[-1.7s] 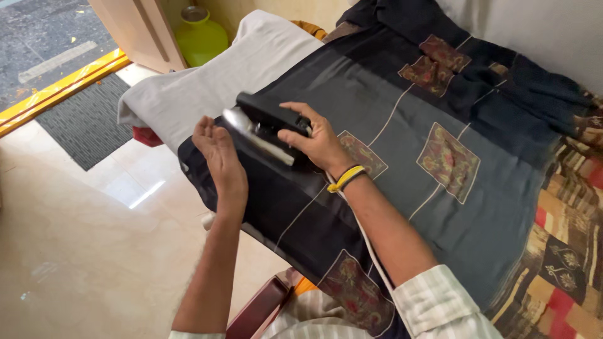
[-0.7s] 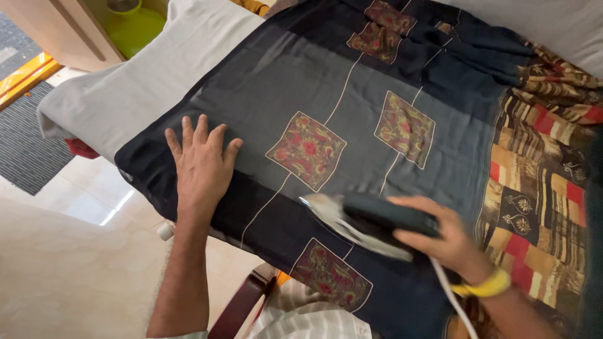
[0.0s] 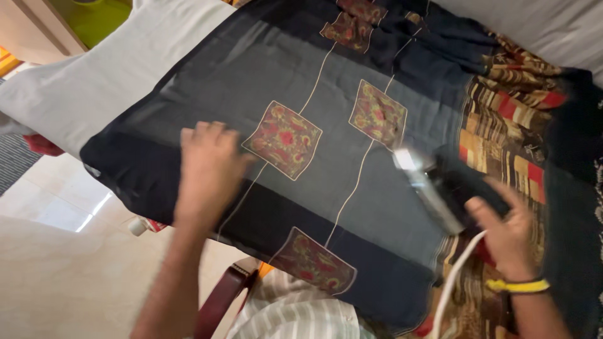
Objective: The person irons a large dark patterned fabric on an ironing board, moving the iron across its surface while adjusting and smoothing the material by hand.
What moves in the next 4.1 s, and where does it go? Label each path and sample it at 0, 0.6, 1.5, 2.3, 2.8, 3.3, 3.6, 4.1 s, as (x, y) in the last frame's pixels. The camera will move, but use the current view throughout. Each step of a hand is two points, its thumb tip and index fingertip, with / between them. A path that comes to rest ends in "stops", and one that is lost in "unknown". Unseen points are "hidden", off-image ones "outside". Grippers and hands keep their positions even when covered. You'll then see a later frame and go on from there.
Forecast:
black and chrome clothes iron: (448, 193) (415, 140) (327, 128) (283, 94) (248, 104) (232, 16) (239, 38) (230, 22)
left hand: (256, 163)/(239, 140) (368, 284)/(386, 258) (309, 184)/(268, 138) (264, 171)/(208, 138) (258, 102)/(228, 76) (243, 1)/outside (240, 28)/outside (237, 9)/outside
right hand: (466, 206)/(476, 184) (433, 149)/(443, 127) (354, 131)/(358, 104) (302, 93)/(303, 67) (323, 117)/(320, 100) (328, 116)/(328, 103) stops

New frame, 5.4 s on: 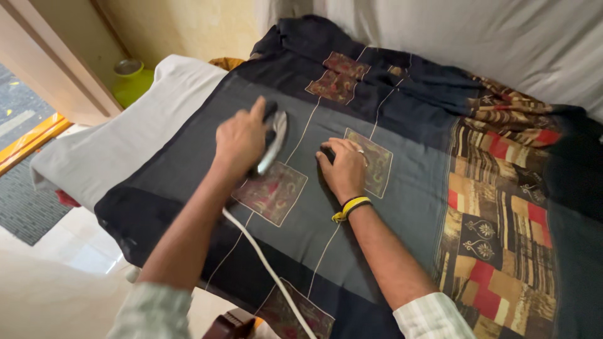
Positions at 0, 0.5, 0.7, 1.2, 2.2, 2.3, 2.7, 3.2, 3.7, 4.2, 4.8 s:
black and chrome clothes iron: (264, 137) (286, 176) (302, 166) (319, 166) (366, 140) (367, 142) (400, 182) (424, 225) (434, 228) (428, 222) (361, 227)
left hand: (267, 126)/(259, 97) (287, 158)/(281, 128) (305, 151)/(301, 120) (325, 152)/(321, 122) (377, 125)/(376, 99) (379, 128)/(377, 101) (413, 171)/(419, 141) (436, 211)/(446, 184) (455, 222)/(452, 190) (442, 218)/(455, 186) (370, 222)/(375, 190)
right hand: (318, 153)/(324, 144) (332, 145)/(332, 141) (362, 142)/(361, 139) (407, 162)/(431, 145) (427, 175)/(436, 157) (435, 180)/(444, 162) (459, 187)/(471, 169) (464, 187)/(470, 169) (474, 187)/(477, 173) (473, 187)/(479, 173) (398, 193)/(401, 174)

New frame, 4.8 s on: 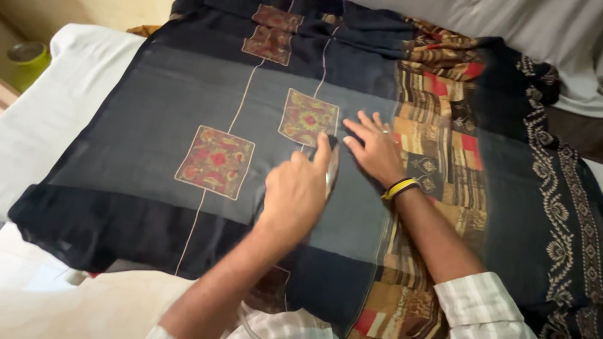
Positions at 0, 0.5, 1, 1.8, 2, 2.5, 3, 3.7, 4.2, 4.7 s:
black and chrome clothes iron: (314, 179) (281, 209) (257, 189) (231, 184) (249, 173) (231, 147) (142, 80) (190, 68) (243, 86) (298, 119)
left hand: (321, 171)/(321, 139) (277, 207)/(281, 160) (258, 184)/(252, 145) (225, 175)/(217, 140) (245, 161)/(238, 125) (225, 130)/(214, 101) (144, 58)/(124, 41) (189, 42)/(170, 25) (247, 68)/(235, 42) (303, 104)/(298, 74)
right hand: (347, 141)/(347, 121) (328, 158)/(326, 134) (321, 156)/(319, 132) (320, 154)/(318, 130) (319, 154)/(317, 129) (315, 145)/(313, 117) (313, 135)/(312, 109) (313, 138)/(313, 111) (314, 135)/(317, 109) (340, 118)/(353, 97)

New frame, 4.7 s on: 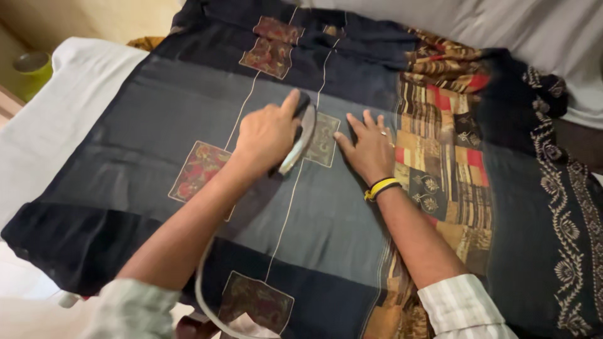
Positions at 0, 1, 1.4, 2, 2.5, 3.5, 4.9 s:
black and chrome clothes iron: (293, 136) (328, 149) (373, 138) (385, 148) (376, 242) (305, 212) (188, 211)
left hand: (297, 122)/(292, 92) (338, 134)/(339, 107) (388, 127)/(390, 101) (393, 136)/(401, 111) (393, 236)/(401, 198) (309, 203)/(311, 166) (189, 209)/(176, 164)
right hand: (336, 134)/(350, 113) (393, 149)/(411, 125) (407, 149)/(417, 128) (419, 149)/(429, 130) (421, 150)/(432, 130) (364, 168)/(368, 143) (278, 184)/(267, 160)

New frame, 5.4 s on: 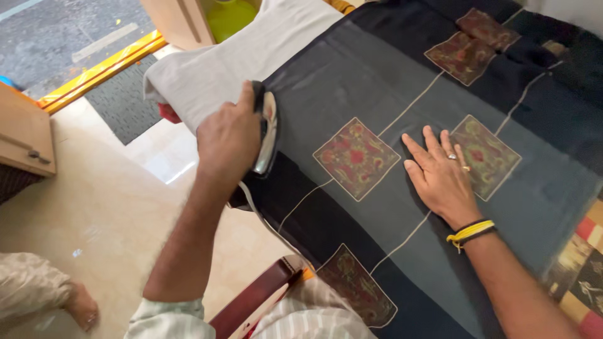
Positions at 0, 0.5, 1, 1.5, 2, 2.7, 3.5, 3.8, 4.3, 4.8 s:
black and chrome clothes iron: (256, 130) (268, 112) (311, 150) (310, 110) (326, 64) (342, 58) (384, 126) (406, 130) (437, 121) (402, 148)
left hand: (266, 119)/(251, 82) (270, 101)/(264, 67) (307, 131)/(304, 94) (314, 93)/(311, 61) (337, 45)/(325, 19) (352, 40)/(340, 22) (394, 106)/(384, 80) (422, 107)/(414, 68) (405, 89)/(395, 61) (322, 105)/(328, 85)
right hand: (406, 163)/(405, 136) (406, 159)/(404, 132) (403, 158)/(403, 131) (404, 157)/(403, 131) (409, 157)/(410, 132) (426, 149)/(446, 123) (446, 146)/(458, 124) (473, 141)/(482, 125) (439, 126)/(465, 102) (428, 153)/(431, 124)

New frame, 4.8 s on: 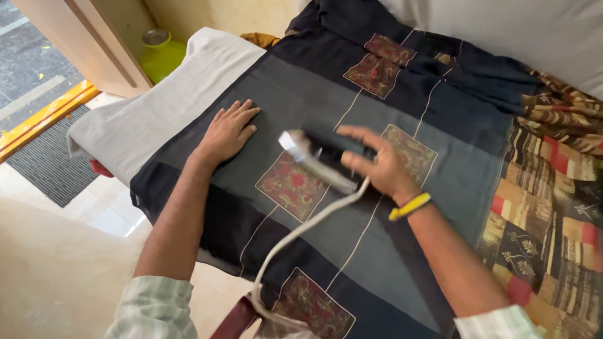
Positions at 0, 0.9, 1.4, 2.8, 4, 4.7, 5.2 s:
black and chrome clothes iron: (325, 158) (303, 192) (380, 189) (331, 167) (386, 278) (328, 247) (205, 172)
left hand: (254, 130)/(257, 110) (254, 127)/(255, 110) (286, 170)/(281, 141) (344, 273)/(302, 211) (292, 238)/(290, 217) (217, 199)/(191, 177) (201, 207)/(165, 180)
right hand: (347, 159)/(345, 133) (323, 199)/(317, 171) (398, 199)/(402, 172) (356, 166)/(356, 141) (422, 298)/(405, 260) (357, 249)/(347, 216) (221, 175)/(216, 149)

